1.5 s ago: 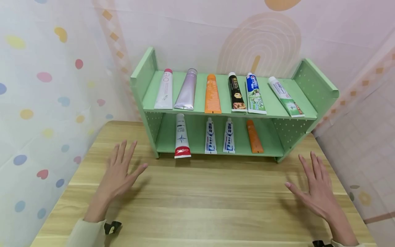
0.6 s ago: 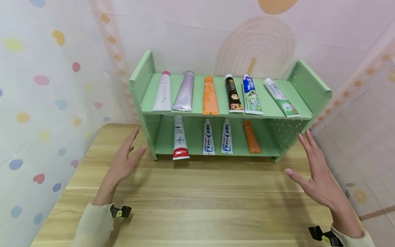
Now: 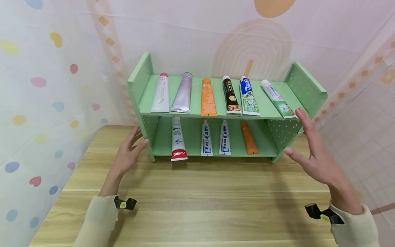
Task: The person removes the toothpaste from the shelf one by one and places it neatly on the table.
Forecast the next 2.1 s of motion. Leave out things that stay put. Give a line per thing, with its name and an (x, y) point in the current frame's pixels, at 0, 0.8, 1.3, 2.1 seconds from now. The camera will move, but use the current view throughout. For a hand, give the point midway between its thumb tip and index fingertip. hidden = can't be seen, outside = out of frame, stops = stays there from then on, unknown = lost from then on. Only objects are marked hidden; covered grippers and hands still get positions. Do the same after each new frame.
right hand: (281, 131) (287, 95) (287, 79) (270, 79)

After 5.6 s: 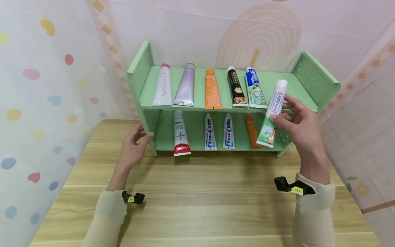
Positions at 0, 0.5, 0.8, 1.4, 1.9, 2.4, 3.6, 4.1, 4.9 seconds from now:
white and green toothpaste tube: (273, 114) (256, 128) (245, 135) (225, 147) (205, 157) (188, 169) (166, 181) (163, 183) (161, 182)
right hand: (265, 105) (249, 119) (238, 126) (217, 138) (198, 148) (179, 159) (159, 173) (156, 175) (154, 172)

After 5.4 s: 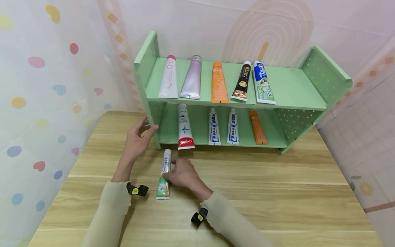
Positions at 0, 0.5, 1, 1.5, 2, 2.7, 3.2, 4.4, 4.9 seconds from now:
right hand: (159, 167) (159, 169) (162, 167) (165, 160) (171, 148) (199, 119) (222, 101) (263, 73) (261, 69)

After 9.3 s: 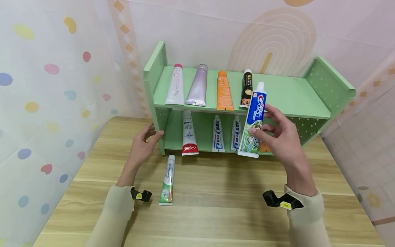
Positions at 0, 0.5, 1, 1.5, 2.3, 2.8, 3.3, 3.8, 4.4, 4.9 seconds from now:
blue and green Crest toothpaste tube: (254, 122) (245, 131) (233, 142) (224, 149) (214, 165) (209, 171) (207, 178) (202, 181) (193, 180) (189, 180)
right hand: (246, 116) (237, 127) (226, 137) (217, 145) (205, 158) (200, 165) (198, 170) (194, 174) (185, 173) (181, 173)

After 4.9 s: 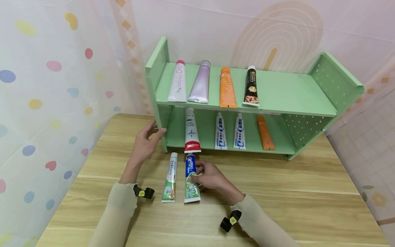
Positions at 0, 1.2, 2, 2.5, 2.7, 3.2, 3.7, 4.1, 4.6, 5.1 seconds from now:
right hand: (183, 171) (179, 172) (183, 172) (191, 162) (194, 160) (204, 152) (224, 139) (243, 123) (257, 88) (256, 74)

